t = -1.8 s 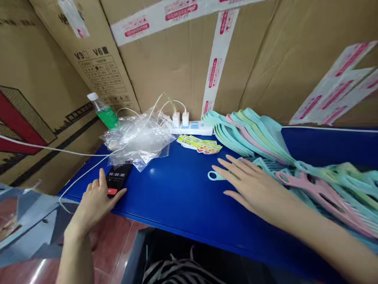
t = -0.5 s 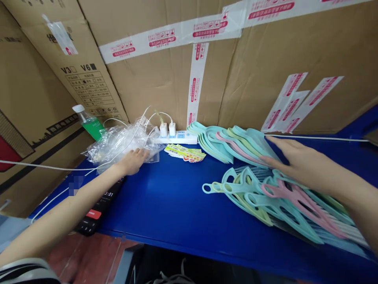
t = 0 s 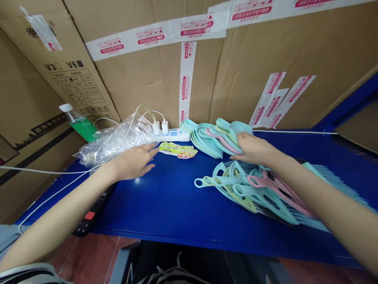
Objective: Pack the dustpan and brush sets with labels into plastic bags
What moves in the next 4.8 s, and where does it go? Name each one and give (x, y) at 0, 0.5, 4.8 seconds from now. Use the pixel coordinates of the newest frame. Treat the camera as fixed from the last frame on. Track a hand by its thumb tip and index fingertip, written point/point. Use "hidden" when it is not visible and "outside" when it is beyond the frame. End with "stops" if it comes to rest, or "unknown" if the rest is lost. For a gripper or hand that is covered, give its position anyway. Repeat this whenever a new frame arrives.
light blue dustpan: (227, 130) (227, 124) (243, 138)
stack of pastel dustpans: (212, 137) (207, 134) (224, 142)
left hand: (152, 164)/(158, 151) (150, 174)/(160, 165) (168, 186)/(175, 187)

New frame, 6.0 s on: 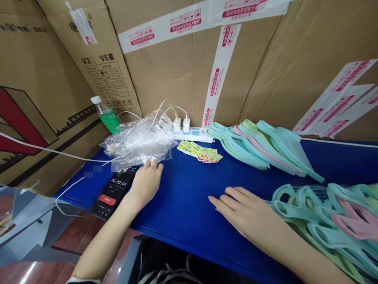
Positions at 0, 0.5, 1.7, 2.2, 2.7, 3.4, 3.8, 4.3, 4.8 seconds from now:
left hand: (156, 173)/(161, 170) (149, 165)/(154, 160) (136, 190)/(138, 182) (121, 184)/(111, 179) (173, 184)/(175, 179) (181, 178)/(189, 177) (186, 181)/(187, 176) (186, 182)/(187, 177) (186, 182)/(186, 179)
right hand: (226, 201)/(210, 199) (229, 203)/(211, 200) (245, 188)/(223, 182) (243, 189)/(221, 185) (236, 186)/(228, 196) (249, 179)/(236, 179) (241, 179)/(251, 197) (253, 186)/(234, 187) (267, 191)/(239, 185)

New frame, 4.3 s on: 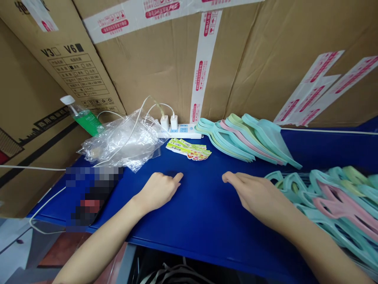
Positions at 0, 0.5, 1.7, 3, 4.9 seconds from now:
left hand: (177, 184)/(178, 178) (177, 184)/(177, 180) (170, 182)/(183, 180) (175, 180)/(173, 178) (210, 181)/(208, 182)
right hand: (241, 182)/(223, 184) (254, 185)/(228, 181) (232, 186)/(216, 191) (224, 191)/(218, 199) unknown

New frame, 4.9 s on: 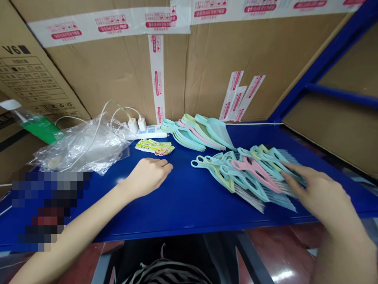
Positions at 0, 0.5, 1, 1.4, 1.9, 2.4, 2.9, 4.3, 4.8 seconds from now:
light blue dustpan: (216, 130) (216, 130) (216, 130) (217, 129) (222, 122) (145, 194) (147, 199) (151, 215) (154, 213)
light blue hand brush: hidden hidden (278, 161) (268, 165) (322, 176) (198, 194) (140, 199) (144, 209) (147, 207)
left hand: (168, 170)/(167, 172) (152, 177)/(152, 180) (195, 170)/(202, 153) (207, 145)/(209, 141) (210, 123)/(209, 128) (117, 232)/(134, 226) (114, 239)/(124, 236) (116, 199)/(123, 200) (132, 239)/(138, 211)

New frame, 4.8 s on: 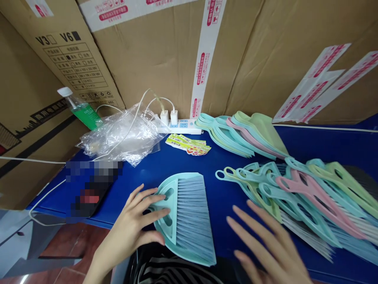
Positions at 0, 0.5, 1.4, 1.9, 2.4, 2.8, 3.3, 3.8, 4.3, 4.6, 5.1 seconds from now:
light blue dustpan: (184, 216) (180, 210) (171, 211) (180, 210) (182, 212) stops
light blue hand brush: (182, 211) (180, 206) (172, 207) (181, 206) (182, 207) stops
yellow-green paper label: hidden hidden (186, 145) (187, 181) (201, 211) (198, 210) (195, 209) (202, 209) (205, 206) (195, 211) (195, 209)
left hand: (167, 245)/(172, 213) (164, 239)/(168, 207) (158, 240)/(163, 208) (168, 238)/(170, 206) (156, 215)/(160, 193) (150, 202)/(160, 191) stops
right hand: (233, 242)/(224, 215) (238, 191)/(221, 172) (183, 157)/(185, 150) (203, 202)/(189, 197) (202, 225)/(197, 194) (200, 222)/(189, 192) (199, 222)/(184, 197) (201, 237)/(192, 200) (211, 217)/(196, 196) (198, 225)/(185, 196) (202, 225)/(186, 196)

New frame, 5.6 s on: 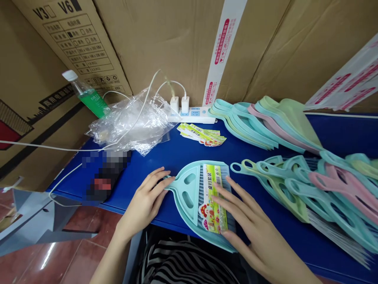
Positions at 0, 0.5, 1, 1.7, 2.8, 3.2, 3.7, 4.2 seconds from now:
light blue dustpan: (202, 203) (206, 207) (211, 203) (227, 230) (232, 233) (217, 215) (208, 202) (207, 198)
light blue hand brush: (200, 198) (203, 202) (207, 199) (223, 221) (229, 220) (214, 206) (204, 196) (204, 193)
yellow-green paper label: (213, 199) (218, 205) (225, 199) (245, 222) (252, 232) (235, 211) (220, 195) (219, 193)
clear plastic bag: hidden hidden hidden (142, 128) (167, 178) (157, 179) (150, 180) (152, 175)
left hand: (166, 188)/(177, 180) (164, 193)/(171, 175) (166, 191)/(174, 175) (154, 140)/(161, 131) (162, 187)/(171, 178) (169, 187)/(179, 178) (164, 178)/(170, 167) (167, 179)/(171, 164)
right hand: (219, 224)/(209, 191) (240, 221)/(230, 190) (234, 202)/(217, 183) (250, 224)/(232, 198) (258, 238)/(250, 208) (243, 221)/(235, 195) (228, 202)/(219, 180) (231, 204)/(221, 175)

